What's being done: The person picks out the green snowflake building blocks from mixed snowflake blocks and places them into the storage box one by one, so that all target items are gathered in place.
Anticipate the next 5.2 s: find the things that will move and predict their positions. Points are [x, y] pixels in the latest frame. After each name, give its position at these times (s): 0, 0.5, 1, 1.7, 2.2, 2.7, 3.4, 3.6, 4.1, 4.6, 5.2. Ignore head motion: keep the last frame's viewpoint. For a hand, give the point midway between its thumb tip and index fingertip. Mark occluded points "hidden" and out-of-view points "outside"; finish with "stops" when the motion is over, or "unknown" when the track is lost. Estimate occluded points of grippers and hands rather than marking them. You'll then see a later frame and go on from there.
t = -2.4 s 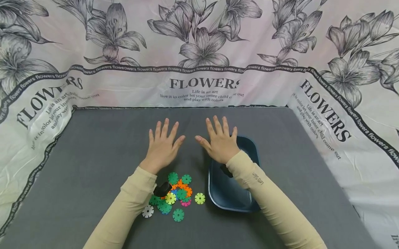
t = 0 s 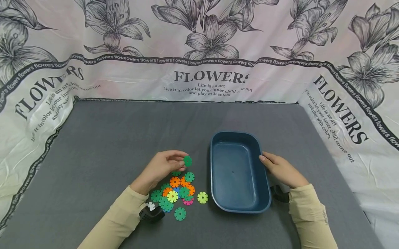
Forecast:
green snowflake block: [188, 161] [230, 168] [242, 180] [248, 197] stops
green snowflake block: [176, 173] [176, 173] [176, 173] [176, 173] [176, 173] [176, 173] [175, 173] [175, 173] [190, 156] [225, 152] [244, 170]
left hand: [190, 160] [229, 165] [244, 177] [250, 193] [237, 177] [176, 166] [181, 173] [181, 171] [192, 153] [227, 149] [247, 166]
right hand: [262, 154] [262, 154] [262, 155] [262, 154] [261, 152] [259, 146] unknown

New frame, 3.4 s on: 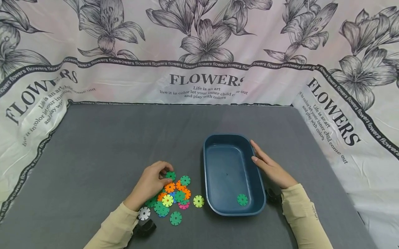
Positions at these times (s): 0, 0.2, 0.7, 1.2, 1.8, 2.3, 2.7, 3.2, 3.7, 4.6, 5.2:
green snowflake block: [171, 176] [170, 176] [185, 159] [221, 155] [239, 172] [243, 188] stops
green snowflake block: [185, 181] [185, 181] [185, 181] [185, 181] [185, 181] [185, 181] [185, 181] [185, 181] [185, 181] [184, 175] [207, 143]
left hand: [177, 176] [177, 174] [187, 156] [222, 151] [243, 168] [247, 185] [247, 184] [236, 176] [191, 177] [191, 173] [210, 139]

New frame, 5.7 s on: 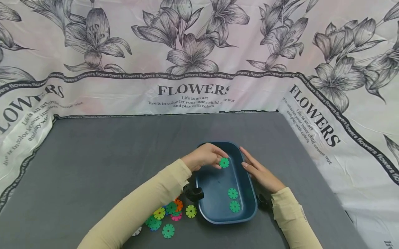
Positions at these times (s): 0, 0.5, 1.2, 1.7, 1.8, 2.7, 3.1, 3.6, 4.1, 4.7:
green snowflake block: [224, 163] [231, 179] [232, 181] stops
green snowflake block: [171, 207] hidden hidden hidden hidden [171, 206] [173, 203] [178, 169] [217, 156] [230, 166]
left hand: [226, 158] [234, 174] [235, 177] [237, 176] [236, 173] [180, 206] [180, 205] [183, 168] [220, 153] [232, 164]

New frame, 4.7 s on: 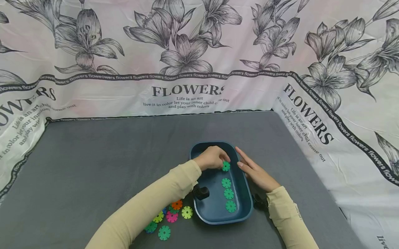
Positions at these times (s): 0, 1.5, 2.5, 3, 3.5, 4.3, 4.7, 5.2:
green snowflake block: [173, 209] [173, 209] [172, 208] [169, 205] [176, 162] [214, 152] [219, 161] [222, 164]
left hand: [228, 164] [204, 161] [182, 206] [175, 206] [180, 159] [217, 148] [222, 157] [224, 160]

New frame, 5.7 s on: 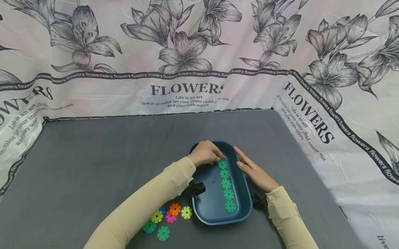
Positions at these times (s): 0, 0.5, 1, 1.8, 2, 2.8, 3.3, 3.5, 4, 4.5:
green snowflake block: [150, 226] [150, 226] [148, 224] [150, 206] [160, 188] [221, 193] [220, 204] [221, 206] [220, 207] [219, 208]
left hand: [223, 158] [176, 180] [157, 220] [157, 202] [165, 186] [224, 188] [225, 200] [226, 202] [227, 204] [221, 198]

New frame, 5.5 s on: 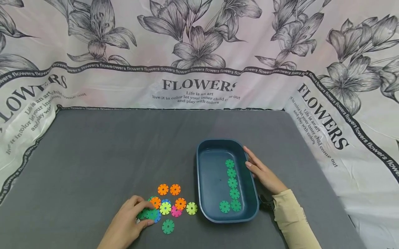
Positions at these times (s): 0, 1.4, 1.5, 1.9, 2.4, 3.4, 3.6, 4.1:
green snowflake block: [151, 215] [208, 154] [214, 155] [227, 171] [226, 187] [225, 196] stops
left hand: [159, 215] [211, 151] [217, 152] [230, 168] [230, 188] [227, 187] [218, 179] [154, 192]

